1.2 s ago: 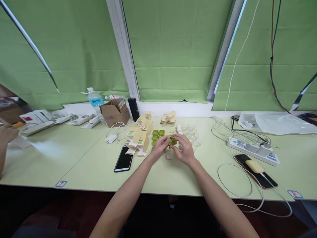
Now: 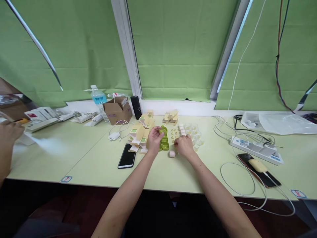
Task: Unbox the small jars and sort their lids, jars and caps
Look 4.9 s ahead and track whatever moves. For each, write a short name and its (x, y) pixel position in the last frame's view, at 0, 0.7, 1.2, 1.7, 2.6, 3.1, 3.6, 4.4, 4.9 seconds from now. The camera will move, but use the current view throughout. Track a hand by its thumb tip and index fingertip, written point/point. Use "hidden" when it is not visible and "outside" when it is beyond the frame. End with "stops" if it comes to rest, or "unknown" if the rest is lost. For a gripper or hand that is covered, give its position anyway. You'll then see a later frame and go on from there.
green square lid: (162, 132) (158, 151) (160, 154) (158, 156) (158, 156) (158, 156) (158, 156) (158, 156) hidden
small tan carton: (150, 115) (150, 115) (150, 115) (150, 115) (151, 113) (152, 116) (152, 116) (170, 131) (177, 137)
left hand: (165, 132)/(161, 129) (163, 155)/(160, 157) (165, 158)/(163, 161) (149, 141)/(150, 142) (150, 114)/(149, 109) (155, 116)/(153, 111) (158, 114)/(156, 113) (167, 132)/(163, 122) (175, 144)/(169, 132)
right hand: (179, 145)/(175, 147) (191, 143)/(188, 145) (191, 147)/(188, 149) (194, 145)/(191, 147) (198, 157)/(196, 156) (197, 157)/(194, 156) (197, 157)/(194, 156) (184, 139)/(183, 129) (177, 143)/(180, 129)

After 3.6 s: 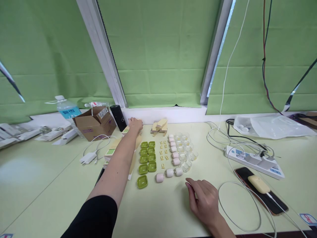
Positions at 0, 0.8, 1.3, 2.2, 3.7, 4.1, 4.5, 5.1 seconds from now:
small tan carton: (138, 127) (153, 155) (163, 161) (165, 170) (161, 161) (160, 162) (157, 161) (154, 157)
green square lid: hidden hidden hidden hidden hidden hidden (162, 160) (169, 153)
left hand: (146, 124)/(143, 123) (150, 157)/(146, 139) (161, 170)/(154, 152) (166, 179)/(166, 157) (160, 167)/(157, 155) (158, 169)/(161, 160) (156, 168)/(160, 154) (149, 164)/(154, 150)
right hand: (190, 184)/(186, 182) (172, 162)/(171, 149) (164, 168)/(167, 148) (169, 178)/(167, 159) (174, 159)/(178, 149) (177, 162)/(167, 161) (169, 163)/(170, 167) (174, 154)/(174, 156)

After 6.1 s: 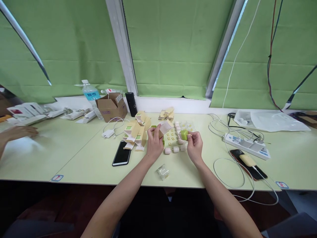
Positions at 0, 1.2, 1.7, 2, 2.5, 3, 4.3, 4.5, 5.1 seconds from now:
small tan carton: (163, 129) (161, 129) (161, 128) (161, 128) (162, 128) (162, 130) (170, 130) stops
clear small jar: (163, 172) (163, 172) (185, 146) (198, 144) (197, 146) stops
green square lid: (184, 135) (171, 160) stops
left hand: (160, 137)/(160, 125) (160, 136)/(158, 124) (160, 136)/(158, 124) (160, 136)/(158, 124) (162, 136)/(157, 124) (164, 136)/(153, 126) (164, 137)/(164, 129) (164, 137)/(163, 129) (165, 140)/(160, 131)
right hand: (188, 134)/(189, 137) (170, 169)/(168, 161) (185, 151)/(183, 141) (203, 149)/(197, 140) (207, 132)/(204, 130) (161, 135)/(166, 127) (172, 134)/(171, 128) (171, 134)/(171, 127) (169, 135)/(170, 127)

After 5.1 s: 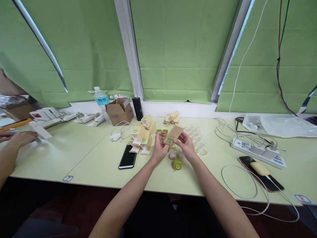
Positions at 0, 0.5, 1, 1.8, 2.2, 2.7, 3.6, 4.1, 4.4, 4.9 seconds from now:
small tan carton: (174, 134) (176, 133) (182, 131) (180, 137) (179, 140) (173, 132) (168, 128) (164, 118) (160, 120) (160, 122)
left hand: (170, 144)/(165, 135) (170, 141)/(167, 133) (169, 144)/(173, 136) (172, 142)/(170, 139) (172, 139)/(168, 146) (168, 136)/(165, 143) (168, 136)/(166, 137) (156, 135)/(155, 136) (158, 138)/(158, 138) (163, 141)/(163, 139)
right hand: (174, 139)/(176, 131) (179, 135)/(178, 132) (183, 133)/(181, 133) (181, 134)/(181, 132) (177, 136)/(178, 135) (175, 137)/(174, 137) (174, 138)/(176, 138) (167, 125)/(165, 125) (163, 124)/(162, 123) (175, 128)/(172, 126)

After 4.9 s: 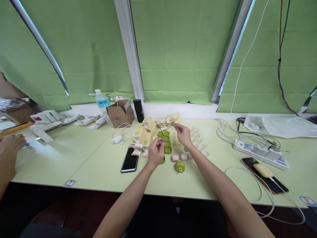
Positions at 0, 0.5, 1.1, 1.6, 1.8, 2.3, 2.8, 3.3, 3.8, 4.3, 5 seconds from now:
green square lid: (180, 167) (180, 166) (173, 143) (176, 142) (176, 144) (176, 145) (176, 144) (175, 144) (176, 143) (171, 137) (167, 135)
pale pink cap: hidden hidden hidden (180, 140) (179, 142) (180, 144) (180, 143) (180, 143) (181, 142) (193, 136) (177, 166)
small yellow clip: (181, 169) (181, 169) (170, 144) hidden hidden hidden hidden hidden hidden hidden hidden
left hand: (165, 143)/(165, 142) (182, 176)/(184, 162) (177, 146)/(176, 144) (174, 134)/(177, 141) (173, 136)/(177, 144) (178, 143)/(181, 137) (176, 141)/(180, 138) (176, 142)/(179, 139) (178, 142)/(181, 138) (173, 140)/(171, 132) (170, 138)/(167, 130)
right hand: (177, 130)/(173, 127) (189, 141)/(186, 137) (191, 141)/(189, 135) (183, 146)/(180, 137) (181, 147)/(177, 140) (181, 146)/(178, 140) (180, 145)/(177, 139) (179, 146)/(176, 138) (181, 144)/(178, 138) (191, 138)/(192, 132) (176, 168)/(176, 162)

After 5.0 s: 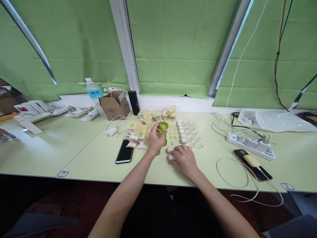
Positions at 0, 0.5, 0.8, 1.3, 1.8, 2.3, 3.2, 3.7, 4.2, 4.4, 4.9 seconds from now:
green square lid: (162, 128) (164, 128) (165, 128) (167, 129) (172, 132) (172, 133) (171, 134) (171, 134) (172, 134) (162, 127) (163, 127)
small yellow clip: hidden hidden hidden hidden hidden (172, 133) (170, 135) (171, 133) (176, 134) (179, 135) (177, 139)
left hand: (165, 130)/(162, 122) (166, 131)/(164, 123) (167, 131)/(165, 123) (169, 133)/(168, 124) (174, 136)/(173, 125) (169, 130)/(168, 137) (170, 131)/(170, 136) (170, 130)/(171, 135) (169, 130)/(171, 135) (159, 125)/(162, 128) (161, 126)/(161, 125)
right hand: (170, 159)/(170, 154) (171, 162)/(172, 152) (174, 158)/(176, 147) (179, 135)/(175, 134) (173, 136)/(172, 127) (172, 138)/(173, 128) (172, 138)/(170, 129) (172, 138)/(171, 132) (178, 133)/(176, 134) (179, 133)/(177, 135) (180, 140)/(177, 143)

